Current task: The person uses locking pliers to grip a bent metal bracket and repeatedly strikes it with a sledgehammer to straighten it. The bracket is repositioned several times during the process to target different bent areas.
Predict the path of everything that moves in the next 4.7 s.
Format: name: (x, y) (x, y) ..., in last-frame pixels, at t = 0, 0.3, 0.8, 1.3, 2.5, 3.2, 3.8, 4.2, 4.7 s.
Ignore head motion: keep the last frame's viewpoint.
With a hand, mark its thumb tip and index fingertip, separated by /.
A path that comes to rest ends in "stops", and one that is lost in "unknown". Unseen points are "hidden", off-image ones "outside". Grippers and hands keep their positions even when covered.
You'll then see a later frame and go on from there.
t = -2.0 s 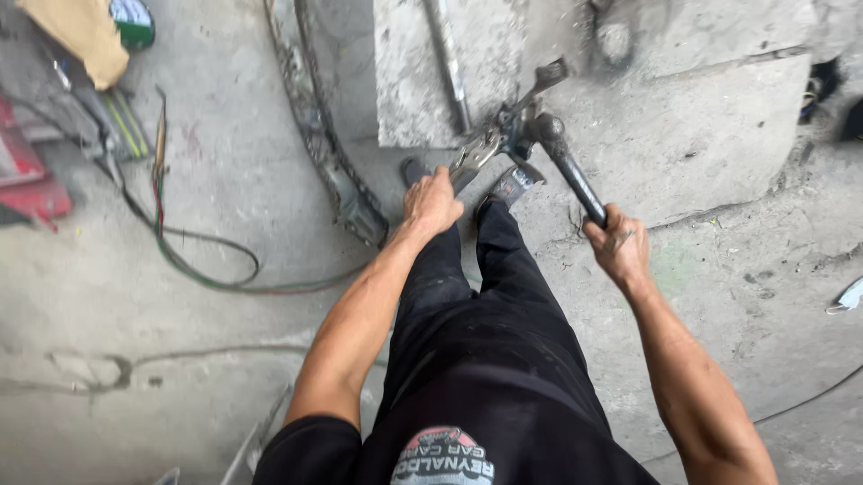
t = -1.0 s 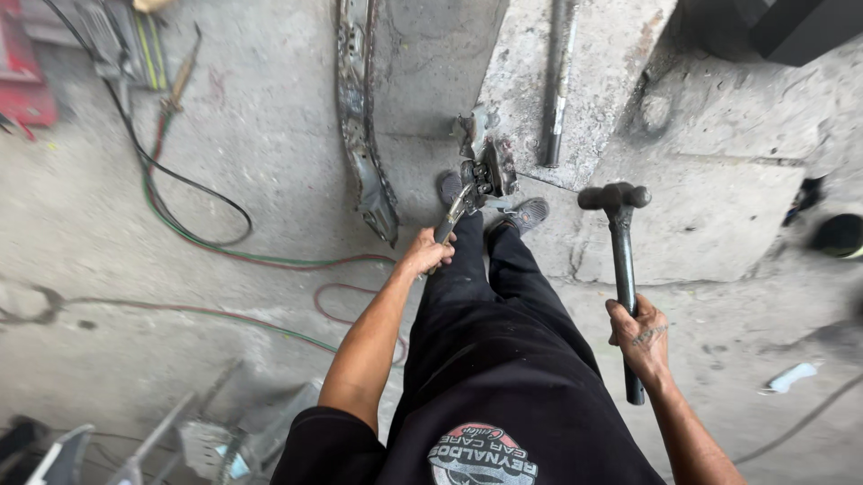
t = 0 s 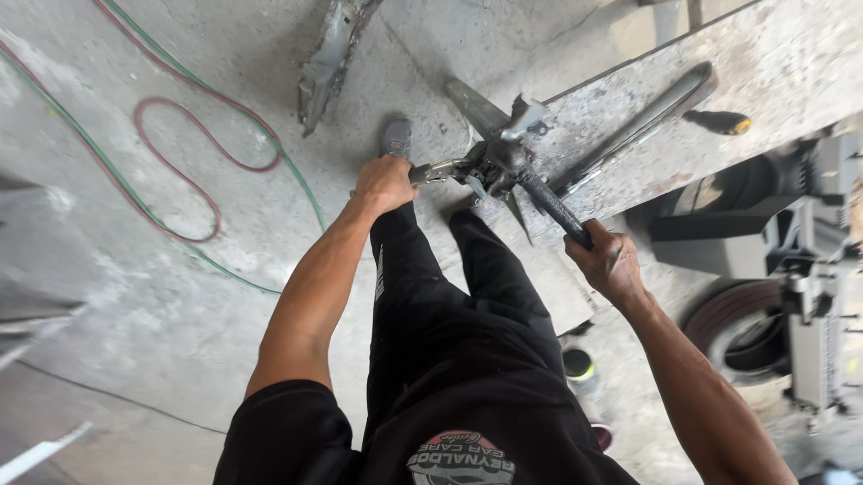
ball-peen hammer: (542, 195) (600, 177) (569, 169) (559, 186) (583, 193) (578, 182) (590, 265) (583, 290) (596, 248)
yellow-handled locking pliers: (431, 172) (434, 172) (434, 166) (436, 174) (418, 129) (417, 126) (421, 196) (452, 251) (460, 237)
bent metal bracket: (504, 155) (509, 151) (507, 153) (506, 155) (489, 155) (487, 157) (490, 182) (494, 172) (508, 175)
left hand: (414, 189)/(411, 178) (418, 193)/(414, 179) (411, 185)/(413, 178) (412, 193)/(411, 183) (369, 137)/(370, 129) (373, 139)/(374, 130) (393, 219)/(391, 210) (461, 269)/(452, 274) (470, 257)/(458, 262)
right hand: (570, 241)/(582, 241) (623, 237)/(627, 239) (611, 200)/(628, 204) (599, 210)/(610, 211) (576, 255)/(585, 262) (596, 219)/(603, 225) (572, 308)/(577, 328) (566, 329)/(568, 347) (595, 298)/(606, 312)

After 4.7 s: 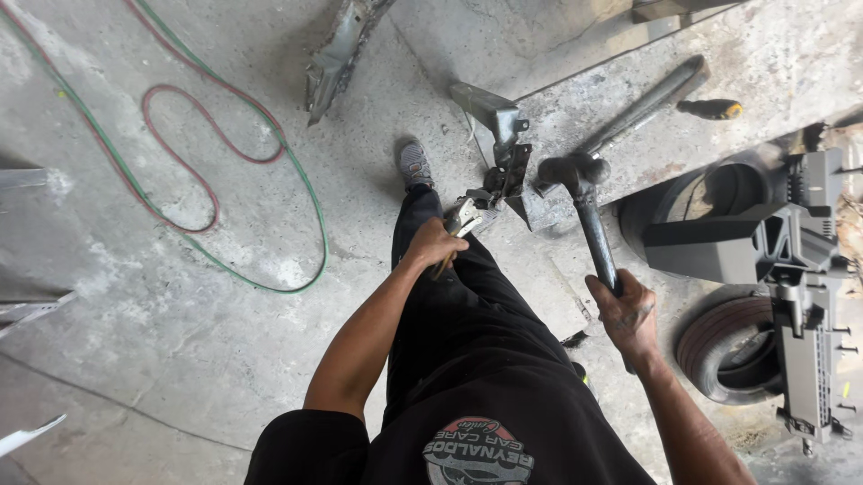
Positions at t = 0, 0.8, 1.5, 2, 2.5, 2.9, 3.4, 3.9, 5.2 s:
ball-peen hammer: (592, 232) (563, 349) (453, 339) (470, 318) (497, 258) (507, 218) (516, 219) (508, 205) (557, 211)
yellow-handled locking pliers: (458, 224) (444, 226) (448, 185) (434, 67) (402, 67) (396, 89) (404, 117) (405, 131) (408, 136)
bent metal bracket: (508, 164) (495, 252) (484, 237) (495, 109) (482, 99) (468, 103) (468, 114) (462, 116) (474, 105)
left hand: (467, 244)/(456, 249) (419, 226)/(422, 220) (423, 173)/(441, 168) (382, 81)/(411, 42) (371, 80)/(379, 44) (376, 102)/(381, 73) (396, 119)/(400, 108) (396, 137)/(397, 129) (399, 168)/(387, 156)
right hand: (590, 280)/(601, 296) (545, 364)/(537, 376) (427, 344)/(415, 350) (440, 327)/(425, 336) (467, 292)/(455, 310) (479, 249)/(470, 275) (494, 251)/(489, 278) (501, 253)/(511, 266) (529, 246)/(543, 250)

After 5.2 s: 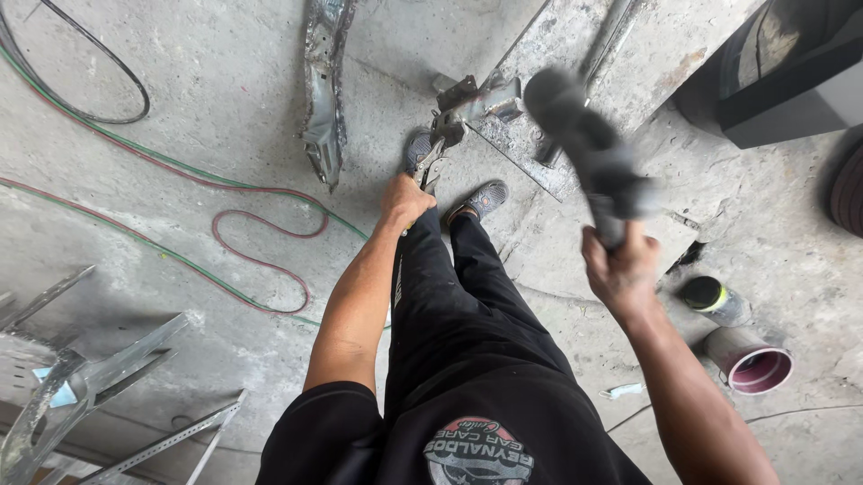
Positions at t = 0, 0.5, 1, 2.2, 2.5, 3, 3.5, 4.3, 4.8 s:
ball-peen hammer: (600, 182) (594, 187) (551, 198) (563, 192) (561, 198) (561, 212) (559, 213) (547, 225) (549, 214)
yellow-handled locking pliers: (427, 167) (431, 174) (433, 180) (429, 188) (417, 180) (425, 178) (419, 156) (421, 154) (428, 155)
bent metal bracket: (472, 105) (474, 94) (478, 88) (499, 107) (479, 105) (476, 116) (467, 108) (472, 135) (453, 129)
left hand: (433, 200)/(418, 193) (437, 211)/(426, 204) (440, 217)/(439, 191) (435, 195)/(438, 204) (422, 203)/(422, 191) (427, 207)/(420, 201) (422, 184)/(404, 166) (434, 173)/(416, 140) (452, 168)/(434, 149)
right hand: (586, 230)/(604, 225) (584, 232)/(595, 252) (547, 240)/(556, 250) (553, 227)/(557, 239) (550, 228)/(554, 241) (542, 257)/(541, 241) (538, 256)/(535, 255) (528, 257)/(518, 248) (526, 257)/(531, 264)

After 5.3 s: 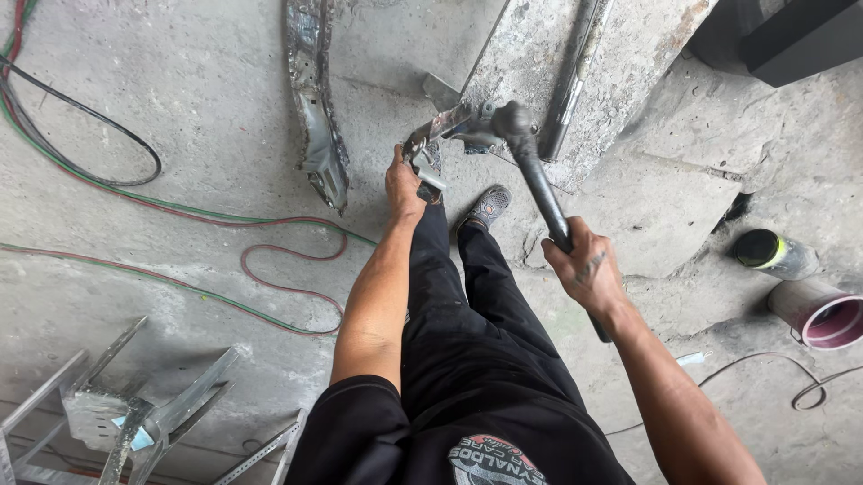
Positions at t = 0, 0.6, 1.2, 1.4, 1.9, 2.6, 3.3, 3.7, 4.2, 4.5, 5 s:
ball-peen hammer: (542, 191) (562, 177) (538, 200) (562, 191) (646, 214) (630, 180) (637, 166) (540, 189) (564, 219) (549, 213) (535, 215)
yellow-handled locking pliers: (419, 168) (443, 155) (457, 162) (457, 160) (434, 149) (435, 148) (434, 148) (437, 152) (419, 147) (412, 166) (392, 157)
bent metal bracket: (449, 131) (468, 126) (480, 138) (484, 133) (470, 127) (471, 128) (467, 124) (461, 122) (446, 87) (422, 77) (411, 69)
left hand: (413, 144)/(412, 140) (462, 165)/(434, 155) (462, 165)/(440, 148) (467, 175)/(444, 163) (453, 162)/(428, 154) (446, 154)/(422, 140) (433, 158)/(419, 142) (450, 175)/(429, 160) (433, 175)/(416, 152) (430, 183)/(424, 174) (409, 159)/(403, 167)
right hand: (549, 245)/(560, 245) (564, 245)/(574, 246) (542, 235)/(565, 250) (565, 242)/(584, 262) (578, 267)/(587, 281) (609, 267)/(619, 263) (607, 243)/(625, 243) (555, 228)/(576, 238) (561, 250)/(574, 268) (549, 240)/(563, 256) (530, 242)/(544, 251)

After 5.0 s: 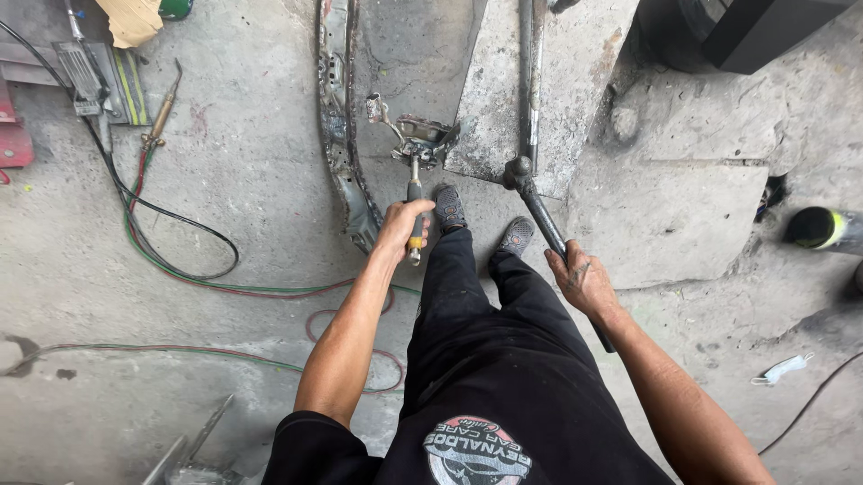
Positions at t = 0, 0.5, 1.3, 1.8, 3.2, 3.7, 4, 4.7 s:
ball-peen hammer: (547, 229) (540, 231) (536, 230) (541, 232) (543, 201) (592, 182) (626, 198) (707, 201)
yellow-handled locking pliers: (415, 205) (405, 205) (384, 200) (370, 221) (405, 130) (398, 159) (405, 161) (408, 157)
bent metal bracket: (418, 135) (415, 138) (417, 147) (415, 193) (456, 167) (469, 173) (471, 176) (475, 176)
left hand: (429, 203)/(426, 211) (416, 190)/(419, 204) (393, 187)/(394, 166) (365, 202)/(389, 194) (421, 118)/(423, 125) (393, 134)/(395, 136) (395, 133)/(399, 136) (398, 129)/(404, 134)
right hand: (548, 252)/(565, 260) (540, 255)/(557, 262) (532, 252)/(547, 264) (535, 248)/(547, 267) (543, 233)/(561, 252) (576, 239)/(594, 235) (608, 262)/(621, 256) (620, 251)/(620, 257)

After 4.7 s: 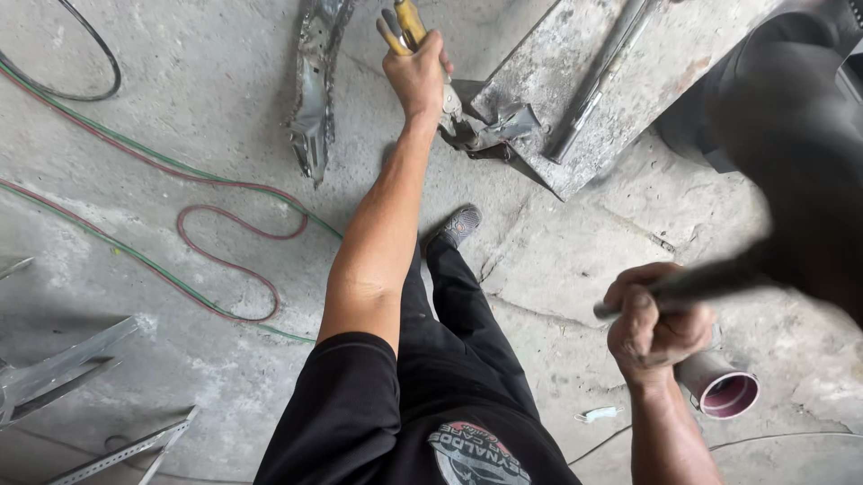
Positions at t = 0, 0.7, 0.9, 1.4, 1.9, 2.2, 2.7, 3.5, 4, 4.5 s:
ball-peen hammer: (748, 267) (773, 288) (565, 190) (729, 279) (633, 168) (623, 222) (756, 264) (741, 271) (656, 171) (578, 186)
yellow-handled locking pliers: (429, 67) (431, 68) (430, 67) (430, 72) (419, 74) (423, 73) (413, 79) stops
left hand: (436, 26)/(439, 36) (435, 23)/(437, 33) (436, 22)/(438, 31) (433, 28)/(437, 28) (419, 20)/(423, 27) (424, 31)/(428, 35) (412, 35)/(415, 39) (409, 40)/(413, 47) (412, 35)/(416, 42) (406, 27)/(410, 36)
right hand: (628, 279)/(621, 286) (644, 279)/(630, 267) (566, 226)/(571, 237) (612, 257)/(613, 254) (605, 230)/(612, 246) (588, 235)/(595, 240) (642, 268)/(630, 269) (616, 265)/(608, 256) (616, 239)/(608, 246) (570, 230)/(580, 246)

